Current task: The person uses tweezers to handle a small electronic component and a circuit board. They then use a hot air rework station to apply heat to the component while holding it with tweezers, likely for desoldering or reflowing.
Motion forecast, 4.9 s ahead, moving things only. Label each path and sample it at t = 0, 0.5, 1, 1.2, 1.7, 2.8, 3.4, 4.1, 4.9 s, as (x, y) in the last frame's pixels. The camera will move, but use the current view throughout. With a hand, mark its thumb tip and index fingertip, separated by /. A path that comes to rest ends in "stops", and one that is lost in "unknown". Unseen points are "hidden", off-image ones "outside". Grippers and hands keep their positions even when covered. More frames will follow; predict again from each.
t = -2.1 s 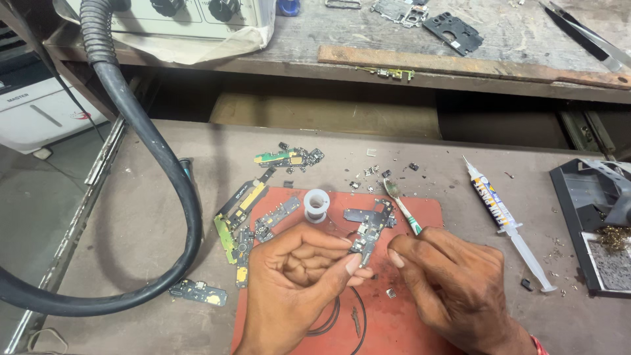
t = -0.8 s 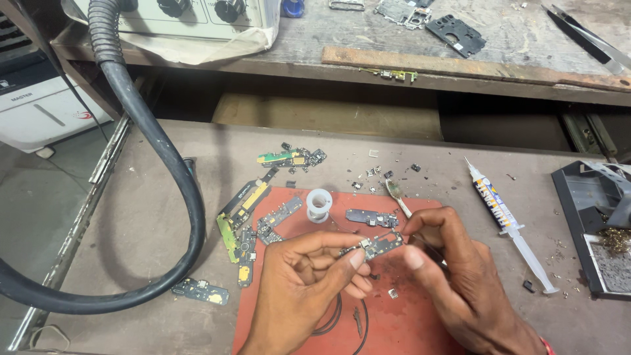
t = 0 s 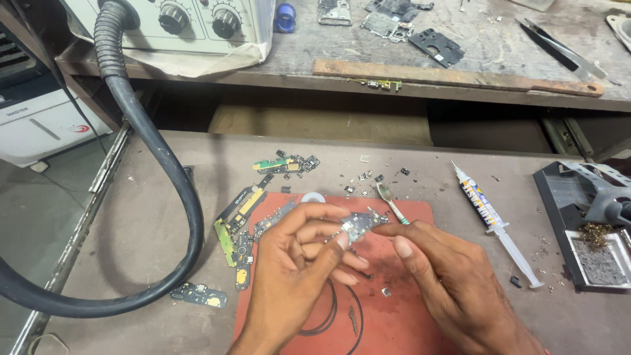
small dark circuit board: (358, 227) (362, 220) (360, 225) (364, 227) (360, 228) (363, 232) (365, 232) (364, 235) (367, 241)
long black metal tweezers: hidden (465, 306) (483, 216) (472, 211) (467, 227) (456, 235) (454, 243) (454, 247) (454, 251)
left hand: (342, 237)/(347, 217) (351, 231)/(353, 205) (357, 239)/(358, 209) (358, 240)/(357, 215) (348, 237)/(350, 219) (347, 243)/(351, 225) (350, 247)/(353, 227) (352, 252)/(356, 229) (354, 253)/(361, 236)
right hand: (403, 246)/(385, 231) (437, 241)/(410, 233) (442, 227)/(399, 232) (433, 224)/(410, 220) (402, 232)/(397, 217) (392, 236)/(394, 227) (392, 237)/(396, 227) (389, 241)/(393, 225) (395, 244)/(395, 232)

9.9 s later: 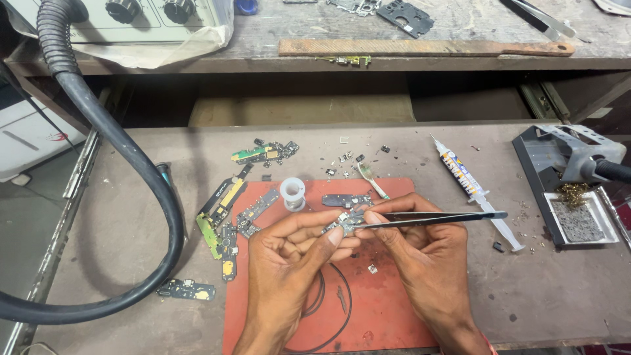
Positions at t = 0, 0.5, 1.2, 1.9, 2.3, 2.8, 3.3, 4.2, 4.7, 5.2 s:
long black metal tweezers: (430, 218) (431, 220) (430, 219) (427, 215) (427, 215) (425, 213) (426, 214) (427, 219) (431, 219) (448, 222)
right hand: (373, 221)/(372, 213) (372, 222)/(371, 213) (372, 223)/(371, 214) (372, 225)/(371, 215) (371, 223)/(370, 214) (369, 224)/(368, 213) (369, 221)/(369, 213) (369, 222)/(367, 213) (373, 216)/(371, 208) (386, 211)/(384, 210)

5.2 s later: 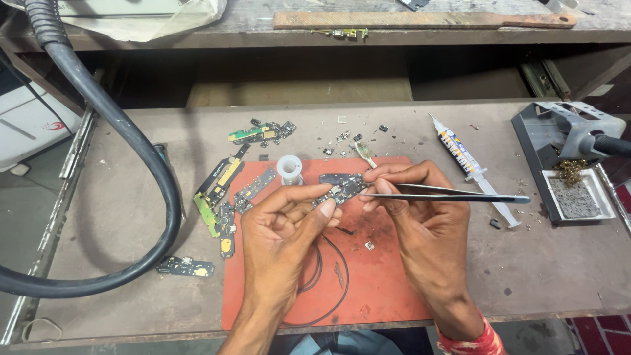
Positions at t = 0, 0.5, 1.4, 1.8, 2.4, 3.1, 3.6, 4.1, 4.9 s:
small dark circuit board: (341, 191) (338, 193) (338, 193) (335, 196) (340, 192) (337, 197) (335, 199) (340, 211) (346, 224)
long black metal tweezers: (447, 194) (441, 204) (436, 193) (438, 188) (444, 190) (432, 200) (431, 200) (432, 203) (428, 205)
left hand: (328, 209)/(329, 188) (325, 209)/(326, 189) (328, 209)/(326, 190) (327, 210)/(327, 190) (326, 210)/(325, 190) (330, 213)/(330, 194) (329, 212)/(328, 189) (334, 214)/(337, 195) (337, 216)/(353, 213)
right hand: (385, 185)/(383, 184) (377, 191)/(379, 190) (373, 191)/(376, 190) (375, 189)/(380, 189) (381, 187)/(380, 181) (366, 198)/(366, 191) (366, 202)/(366, 193) stops

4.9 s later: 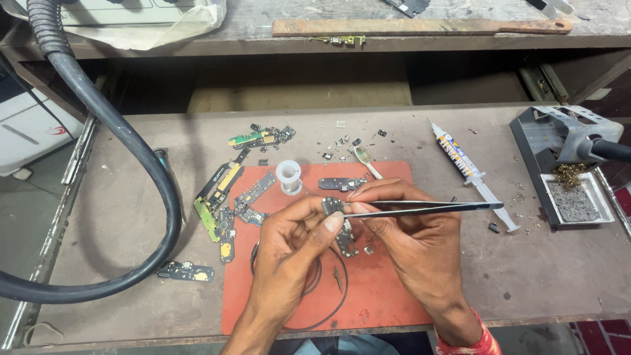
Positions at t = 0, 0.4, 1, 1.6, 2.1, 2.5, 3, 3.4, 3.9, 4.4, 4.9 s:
long black metal tweezers: (423, 208) (423, 208) (430, 197) (427, 201) (427, 196) (427, 200) (431, 199) (435, 201) (430, 201) (431, 211) (431, 204)
left hand: (333, 220)/(349, 217) (332, 214)/(344, 209) (337, 217)/(344, 191) (342, 221)/(346, 189) (337, 219)/(343, 189) (339, 218)/(344, 189) stops
right hand: (361, 209)/(358, 198) (364, 205)/(358, 198) (369, 201)/(367, 194) (367, 202)/(363, 195) (369, 201)/(366, 198) (369, 200)/(364, 197) (372, 202)/(367, 200) (374, 199)/(370, 199) (370, 205)/(368, 200) stops

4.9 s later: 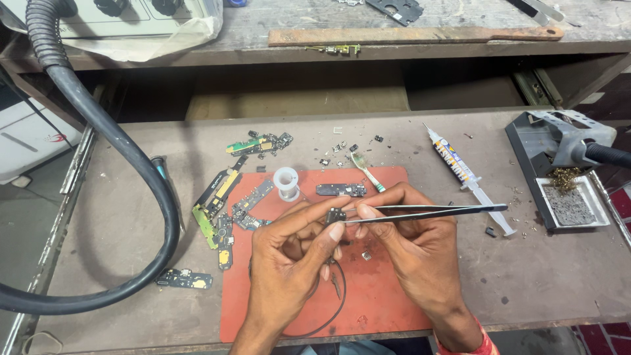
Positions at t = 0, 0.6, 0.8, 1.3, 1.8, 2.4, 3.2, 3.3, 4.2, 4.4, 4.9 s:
long black metal tweezers: (427, 211) (425, 215) (425, 215) (425, 215) (426, 223) (425, 226) (422, 223) (421, 223) (430, 219) (429, 222) (429, 225)
left hand: (340, 230)/(345, 197) (341, 230)/(346, 195) (342, 231)/(345, 197) (341, 232)/(347, 198) (342, 233)/(347, 202) (342, 234)/(348, 206) (344, 235)/(350, 209) (345, 235)/(351, 209) (342, 232)/(347, 210) stops

